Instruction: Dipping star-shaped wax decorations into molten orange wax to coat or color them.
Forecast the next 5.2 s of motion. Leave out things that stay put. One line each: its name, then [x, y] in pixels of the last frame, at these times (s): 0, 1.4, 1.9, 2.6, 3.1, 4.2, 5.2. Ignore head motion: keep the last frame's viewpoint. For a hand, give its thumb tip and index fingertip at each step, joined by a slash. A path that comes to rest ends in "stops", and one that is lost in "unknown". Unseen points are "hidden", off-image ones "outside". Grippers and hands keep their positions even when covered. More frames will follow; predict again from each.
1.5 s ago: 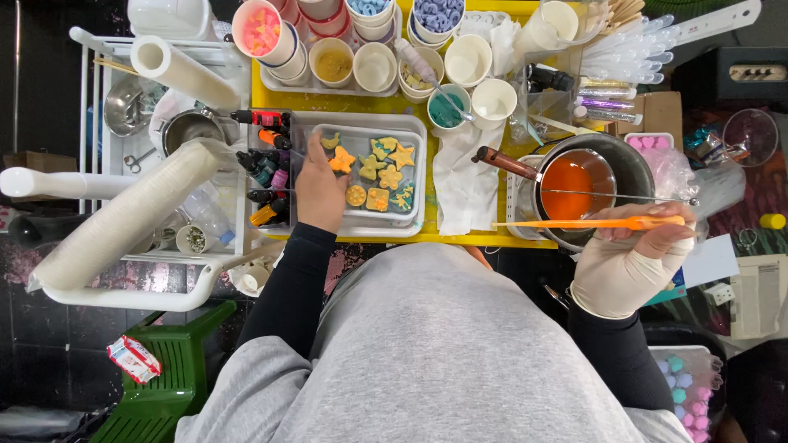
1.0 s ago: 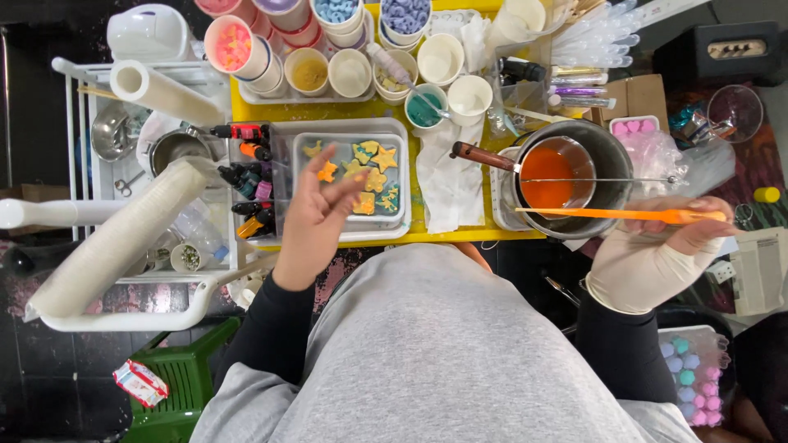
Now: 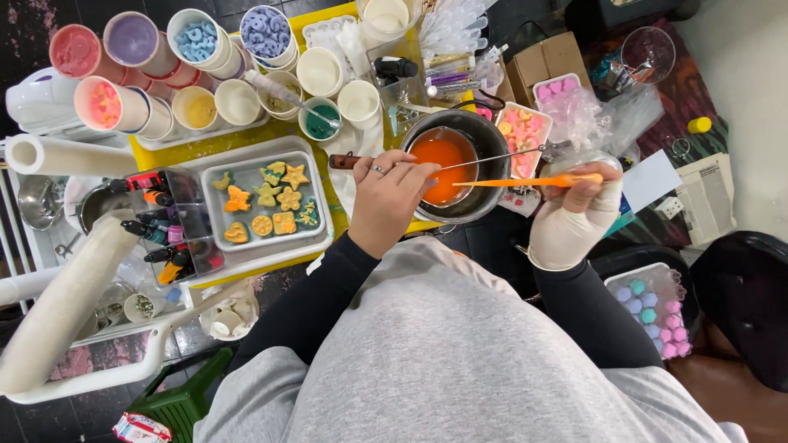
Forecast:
orange wax-coated plastic pipette: [529, 182] [478, 200] [474, 187] [460, 199] [443, 208] [439, 206] [437, 212]
left hand: [428, 181]/[433, 165] [467, 210]/[472, 189] [465, 197]/[470, 180] [438, 233]/[451, 238] [450, 231]/[455, 253] [450, 233]/[449, 248] [449, 231]/[449, 250]
right hand: [595, 185]/[577, 177] [480, 210]/[494, 197] [479, 191]/[495, 191] [468, 222]/[481, 227] [460, 241]/[463, 242] [453, 242]/[453, 245] [445, 253]/[451, 251]

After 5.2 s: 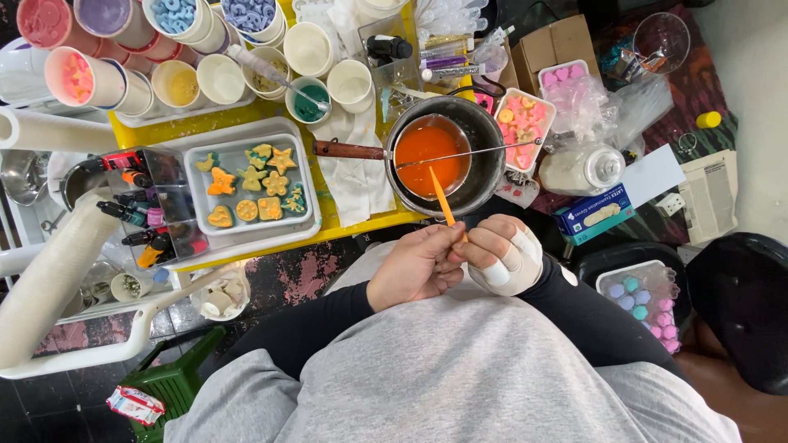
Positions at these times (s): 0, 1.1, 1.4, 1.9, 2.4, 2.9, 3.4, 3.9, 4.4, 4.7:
orange wax-coated plastic pipette: [445, 203] [421, 201] [425, 194] [443, 176] [452, 166] [450, 162] [449, 163] [441, 176] [440, 185] [439, 195]
left hand: [455, 222]/[454, 243] [437, 239]/[441, 254] [429, 240]/[440, 256] [422, 241]/[428, 270] [431, 250]/[435, 271] [430, 243]/[438, 255] [427, 237]/[425, 252] [427, 245]/[429, 262] [429, 255]/[428, 276] [432, 261]/[428, 283]
right hand: [450, 245]/[458, 243] [444, 210]/[436, 227] [428, 213]/[425, 222] [429, 241]/[414, 237] [427, 234]/[423, 243] [431, 221]/[419, 225] [431, 211]/[420, 221] [428, 212]/[424, 219] stops

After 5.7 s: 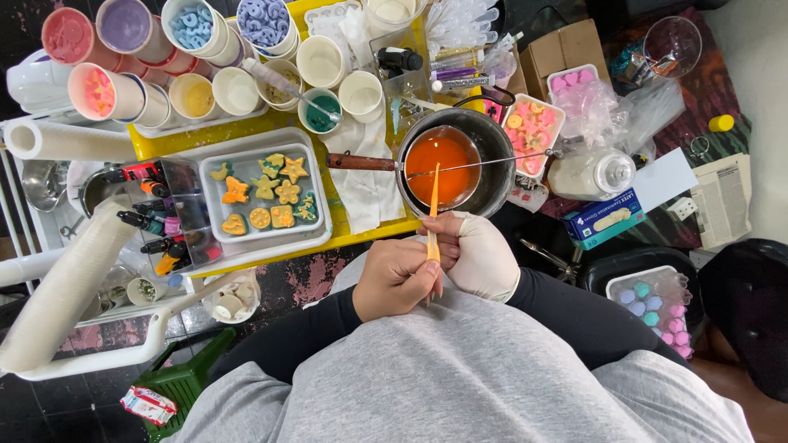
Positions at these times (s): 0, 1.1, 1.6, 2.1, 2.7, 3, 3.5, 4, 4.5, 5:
orange wax-coated plastic pipette: [433, 209] [434, 224] [441, 230] [446, 230] [435, 202] [422, 203] [420, 199] [424, 218] [429, 221] [430, 231]
left hand: [435, 265]/[433, 291] [439, 271]/[435, 299] [442, 282]/[436, 306] [438, 291]/[429, 311] [407, 246]/[396, 264] [397, 244]/[384, 268] [403, 243]/[396, 267] [414, 271]/[394, 284] [420, 283]/[397, 292] [426, 285]/[404, 296]
right hand: [431, 217]/[429, 227] [434, 220]/[431, 228] [439, 213]/[438, 223] [451, 201]/[450, 207] [448, 185]/[453, 203] [420, 205]/[414, 220] [411, 214]/[409, 227] [426, 210]/[419, 219] [429, 212]/[426, 216] [434, 210]/[434, 215]

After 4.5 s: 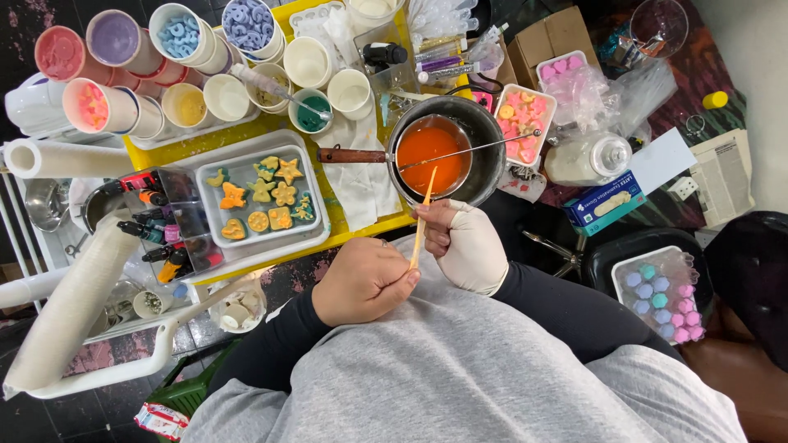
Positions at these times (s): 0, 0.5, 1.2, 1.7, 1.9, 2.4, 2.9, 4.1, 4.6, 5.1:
orange wax-coated plastic pipette: [424, 218] [426, 228] [437, 234] [420, 207] [427, 200] [431, 207] [431, 218] [427, 224] [420, 211] [414, 235]
left hand: [417, 278]/[395, 289] [423, 280]/[402, 293] [427, 290]/[406, 300] [408, 245]/[397, 265] [413, 246]/[400, 265] [419, 262]/[399, 281] [422, 277]/[403, 291] [410, 271]/[392, 292] [412, 246]/[382, 270] [432, 256]/[400, 262]
right hand: [424, 208]/[421, 213] [429, 207]/[429, 211] [447, 192]/[444, 197] [422, 207]/[397, 221] [420, 206]/[413, 222] [429, 201]/[422, 212] [434, 197]/[428, 208] [449, 184]/[423, 200] [442, 236]/[446, 214] [427, 241]/[407, 222]

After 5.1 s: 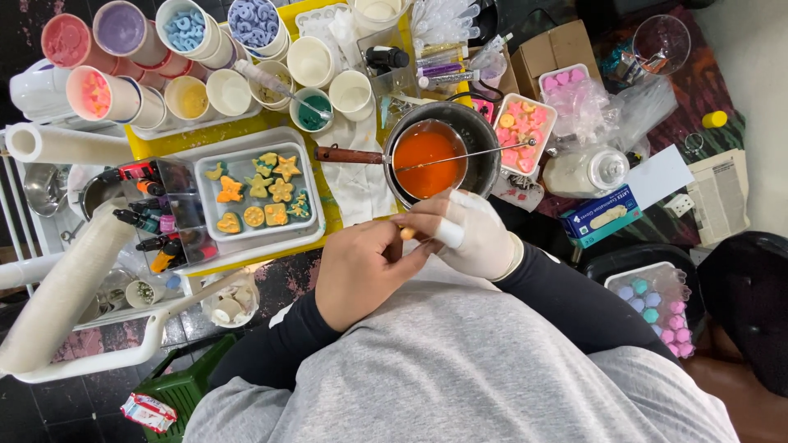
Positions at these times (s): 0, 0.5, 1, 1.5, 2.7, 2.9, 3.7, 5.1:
orange wax-coated plastic pipette: [409, 233] [504, 168] [503, 180] [479, 171] [488, 166] [487, 166] [471, 169] [460, 169]
yellow and teal star-like wax figure: [259, 186] [259, 186] [259, 186] [259, 186] [258, 177] [246, 177] [339, 225] [356, 225]
left hand: [425, 253]/[394, 258] [405, 229]/[387, 248] [383, 224]/[383, 245] [297, 207]/[298, 226] [266, 192]/[249, 166] [259, 190]/[231, 167] [339, 255]/[347, 202] [364, 250]/[359, 200]
right hand: [421, 240]/[402, 219] [544, 167]/[543, 156] [543, 178]/[544, 168] [514, 172]/[518, 159] [501, 181]/[507, 164] [502, 178]/[511, 162] [517, 186]/[504, 163] [495, 176]/[489, 159]

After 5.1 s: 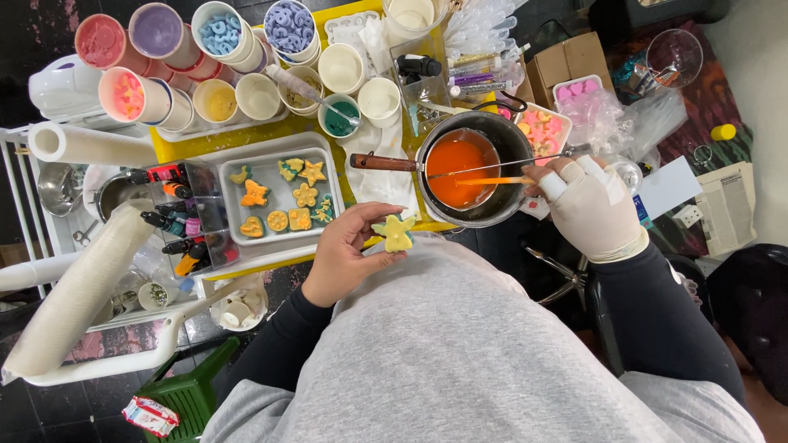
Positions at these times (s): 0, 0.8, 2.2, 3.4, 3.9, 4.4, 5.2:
orange wax-coated plastic pipette: [499, 181] [531, 182] [568, 166] [545, 188] [548, 187] [544, 186] [542, 184]
yellow and teal star-like wax figure: [394, 234] [417, 225] [431, 211] [442, 215] stops
left hand: [402, 260]/[399, 209] [423, 249]/[418, 202] [435, 236]/[434, 185] [443, 237]/[436, 195] [441, 237]/[436, 197] stops
right hand: [534, 188]/[529, 171] [569, 180]/[566, 173] [662, 148]/[630, 149] [632, 179]/[595, 180] [640, 182]/[599, 180] [634, 178]/[596, 177] [633, 174]/[594, 176]

